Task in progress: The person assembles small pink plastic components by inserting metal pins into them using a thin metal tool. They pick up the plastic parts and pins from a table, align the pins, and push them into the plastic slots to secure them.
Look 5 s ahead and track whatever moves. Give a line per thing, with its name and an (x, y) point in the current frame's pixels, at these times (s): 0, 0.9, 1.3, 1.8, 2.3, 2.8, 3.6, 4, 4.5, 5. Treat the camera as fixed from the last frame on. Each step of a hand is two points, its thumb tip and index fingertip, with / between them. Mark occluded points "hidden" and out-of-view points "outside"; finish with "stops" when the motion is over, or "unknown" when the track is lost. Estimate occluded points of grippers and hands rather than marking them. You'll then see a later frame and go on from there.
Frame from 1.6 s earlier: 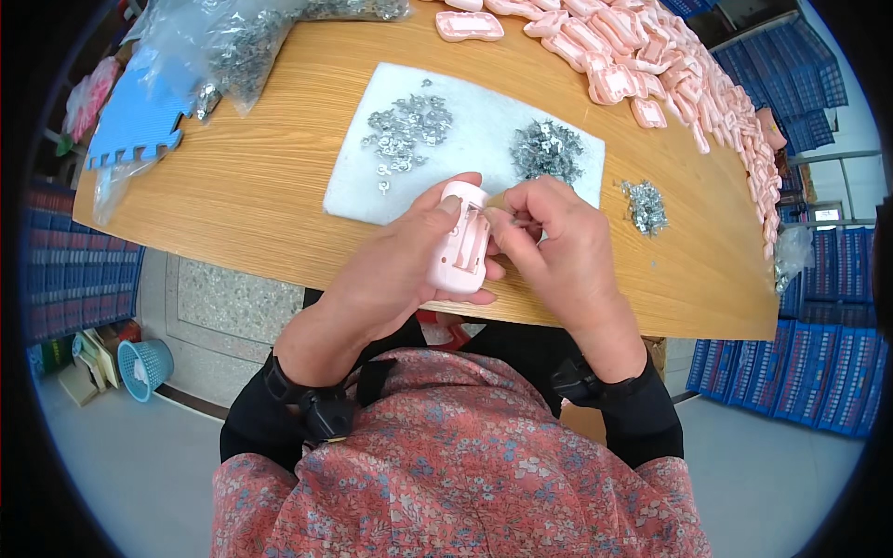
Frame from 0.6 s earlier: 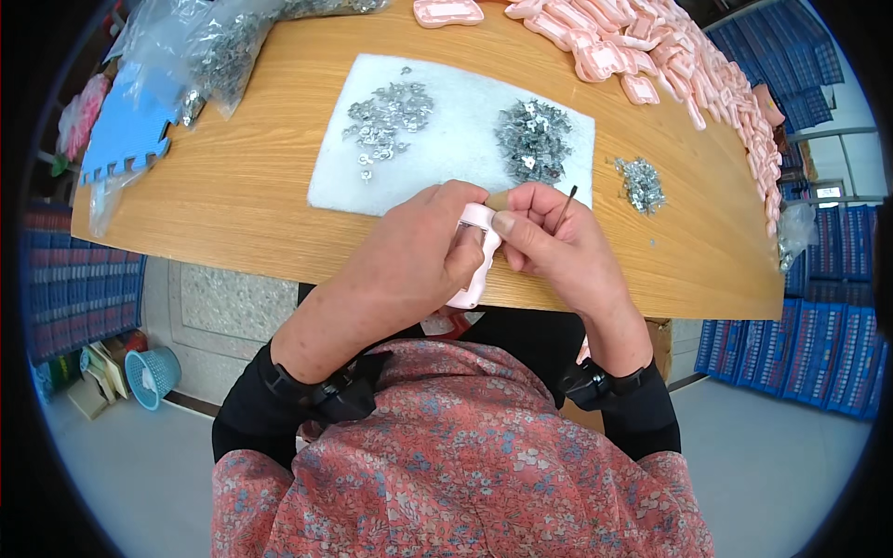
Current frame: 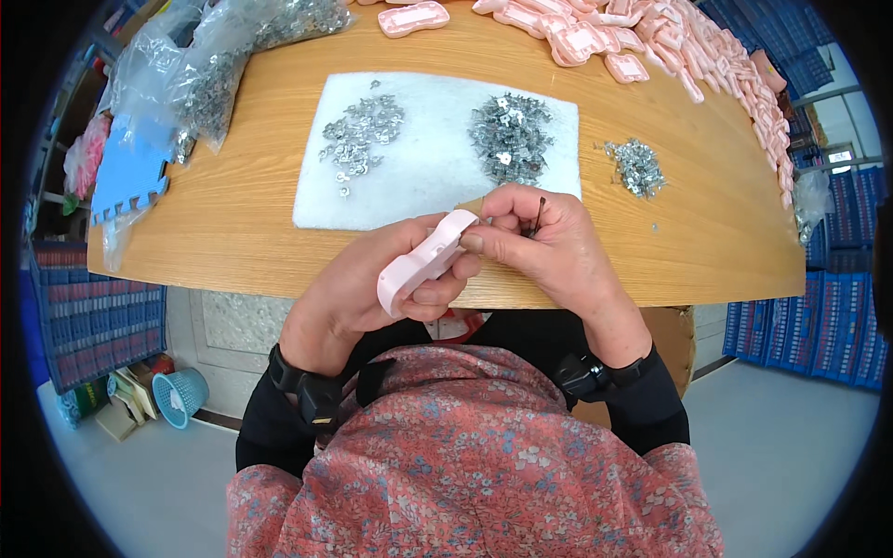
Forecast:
pink plastic shell: (426, 259) (535, 264) (480, 249) (488, 193) (485, 184) (475, 218) (490, 239) (509, 252) (463, 227) (474, 246)
thin metal tool: (537, 218) hidden hidden (603, 210) hidden hidden (565, 218) (582, 217) (585, 222) (599, 213)
left hand: (434, 221)/(479, 232) (516, 243)/(534, 202) (491, 212)/(517, 209) (530, 192)/(519, 152) (526, 206)/(521, 150) (455, 149)/(520, 167) (467, 167)/(522, 188) (495, 234)/(516, 197) (475, 194)/(520, 197) (485, 209)/(529, 221)
right hand: (471, 238)/(470, 223) (535, 285)/(532, 259) (622, 156)/(624, 146) (572, 195)/(583, 190) (556, 211)/(565, 199) (540, 200)/(539, 198) (522, 214)/(515, 188) (524, 223)/(522, 211) (519, 226)/(516, 194) (533, 230)/(525, 208)

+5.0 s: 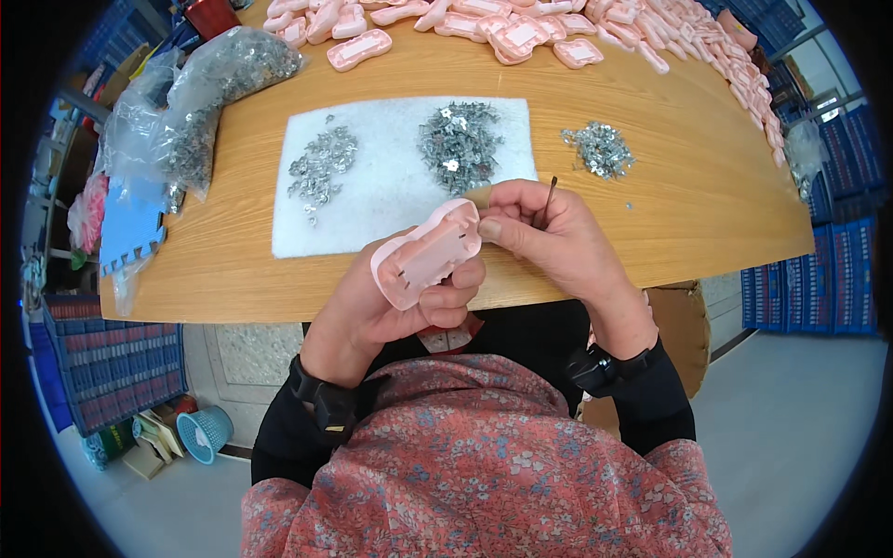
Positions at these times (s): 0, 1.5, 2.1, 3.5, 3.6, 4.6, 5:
pink plastic shell: (426, 252) (464, 280) (594, 319) hidden hidden hidden hidden
pink plastic shell: (359, 49) (359, 49) (359, 49) (358, 55) (370, 95) (425, 206) (409, 184)
thin metal tool: (548, 201) hidden hidden hidden hidden (529, 198) (535, 185)
left hand: (431, 216)/(475, 220) (478, 247)/(529, 234) (565, 283)/(581, 277) (362, 27)/(372, 47) (360, 55)/(392, 74) (454, 206)/(454, 167) (376, 142)/(428, 130)
right hand: (481, 228)/(475, 209) (523, 312)/(521, 295) (624, 296)/(610, 281) (584, 132)/(587, 130) (573, 133)/(578, 133) (481, 212)/(483, 212) (490, 212)/(481, 214)

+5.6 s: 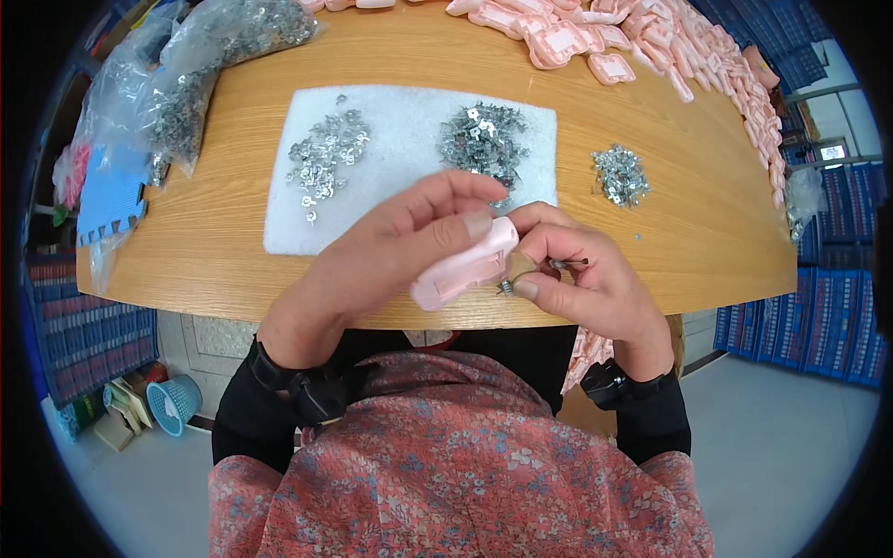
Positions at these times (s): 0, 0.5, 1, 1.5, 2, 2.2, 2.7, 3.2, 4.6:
pink plastic shell: (466, 265) (458, 256) (464, 259) (464, 261) (476, 279) (479, 287) (441, 260) (439, 255) (429, 231)
thin metal tool: (569, 264) (545, 251) (528, 249) (512, 284) (573, 252) (572, 253) (574, 253) (508, 309) (564, 225)
small metal contact pin: (505, 286) (487, 224) (481, 227) hidden hidden hidden hidden hidden hidden
left hand: (479, 201)/(502, 198) (451, 201)/(496, 201) (454, 209)/(495, 208) (455, 208)/(495, 204) (471, 256)/(486, 213) (466, 274)/(493, 228) (448, 222)/(488, 222) (448, 220)/(475, 212) (454, 230)/(472, 182)
right hand: (522, 288)/(521, 282) (499, 238)/(508, 228) (496, 244)/(512, 237) (498, 262)/(503, 234) (507, 260)/(505, 241) (506, 263)/(507, 248) (513, 244)/(507, 228) (464, 294)/(464, 250) (518, 217)/(523, 204)

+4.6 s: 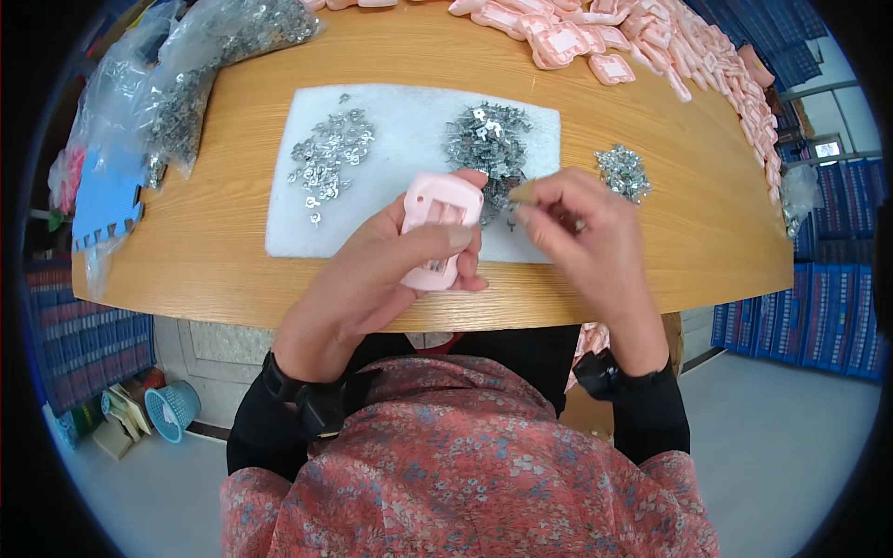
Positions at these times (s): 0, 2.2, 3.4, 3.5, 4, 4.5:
pink plastic shell: (440, 230) (464, 260) (471, 272) (472, 274) (479, 273) (430, 258)
thin metal tool: (572, 223) (531, 208) (540, 209) (551, 209) (574, 222) (548, 222)
left hand: (464, 229)/(478, 182) (446, 196)/(484, 195) (457, 209)/(495, 205) (459, 221)/(484, 202) (470, 238)/(483, 206) (437, 211)/(487, 217)
right hand: (526, 216)/(530, 203) (486, 223)/(484, 211) (494, 227)/(488, 225) (495, 231)/(490, 227) (510, 228)/(504, 222) (484, 237)/(482, 204)

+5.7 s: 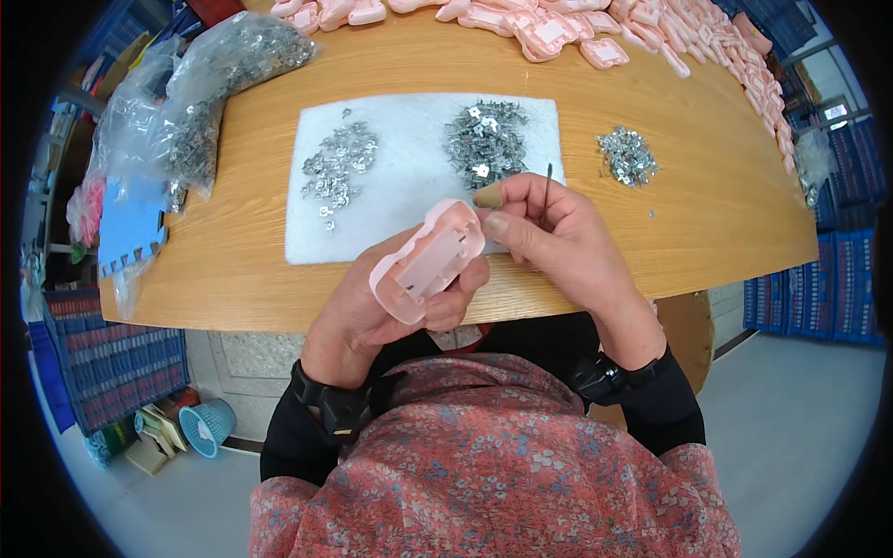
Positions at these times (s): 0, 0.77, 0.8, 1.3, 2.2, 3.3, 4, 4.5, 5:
pink plastic shell: (427, 261) (356, 302) (356, 301) (379, 268) (406, 260) (416, 261) (414, 261) (418, 259) (433, 271)
thin metal tool: (546, 193) (486, 191) (483, 191) (438, 191) hidden (480, 226) (473, 242) (488, 240) (513, 186)
small metal contact pin: hidden hidden hidden hidden (424, 229) (445, 224) (431, 232) (433, 234) hidden
left hand: (429, 226)/(482, 225) (321, 269)/(367, 241) (324, 265)/(369, 239) (338, 227)/(392, 202) (382, 225)/(423, 203) (390, 231)/(421, 206) (396, 233)/(424, 205) (395, 233)/(423, 206) (404, 247)/(414, 205)
right hand: (484, 224)/(482, 206) (381, 190)/(382, 176) (377, 190)/(381, 177) (389, 227)/(398, 219) (433, 244)/(438, 222) (447, 229)/(447, 216) (449, 245)/(453, 227) (441, 236)/(452, 220) (450, 222)/(450, 220)

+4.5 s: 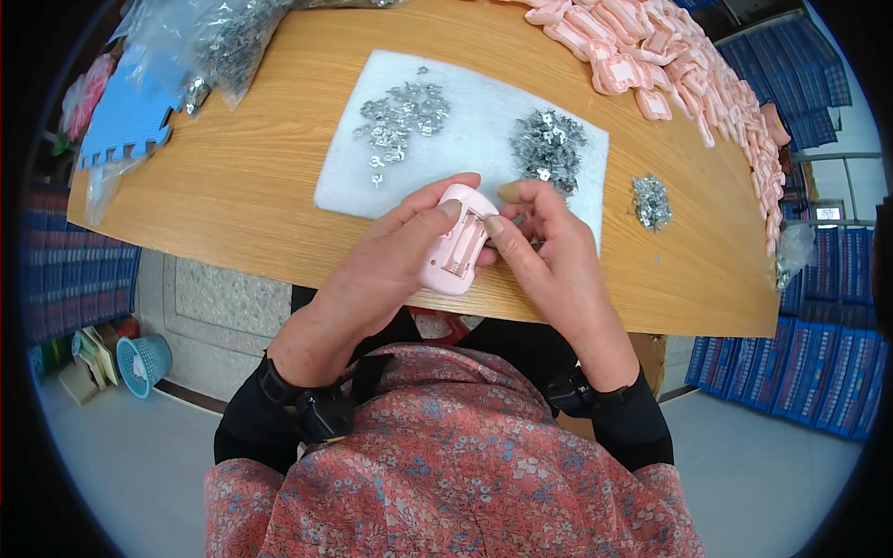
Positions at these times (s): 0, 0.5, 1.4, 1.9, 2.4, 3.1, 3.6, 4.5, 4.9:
pink plastic shell: (459, 240) (479, 256) (443, 238) (446, 251) (535, 275) (647, 360) (635, 359) hidden hidden
thin metal tool: (536, 240) (581, 199) (560, 212) (570, 214) (636, 255) (670, 333) (681, 369) hidden hidden
left hand: (450, 206)/(473, 188) (460, 224)/(473, 185) (466, 200)/(496, 207) (464, 207)/(505, 208) (541, 234)/(564, 240) (626, 280)/(611, 277) (633, 358)/(632, 339) (627, 173)/(621, 150) (623, 89)/(615, 56)
right hand: (492, 224)/(503, 211) (514, 213)/(509, 211) (499, 225)/(501, 202) (520, 229)/(510, 210) (586, 268)/(575, 246) (671, 365)/(663, 359) (658, 362)/(652, 353) (677, 355)/(654, 361) (684, 347)/(660, 354)

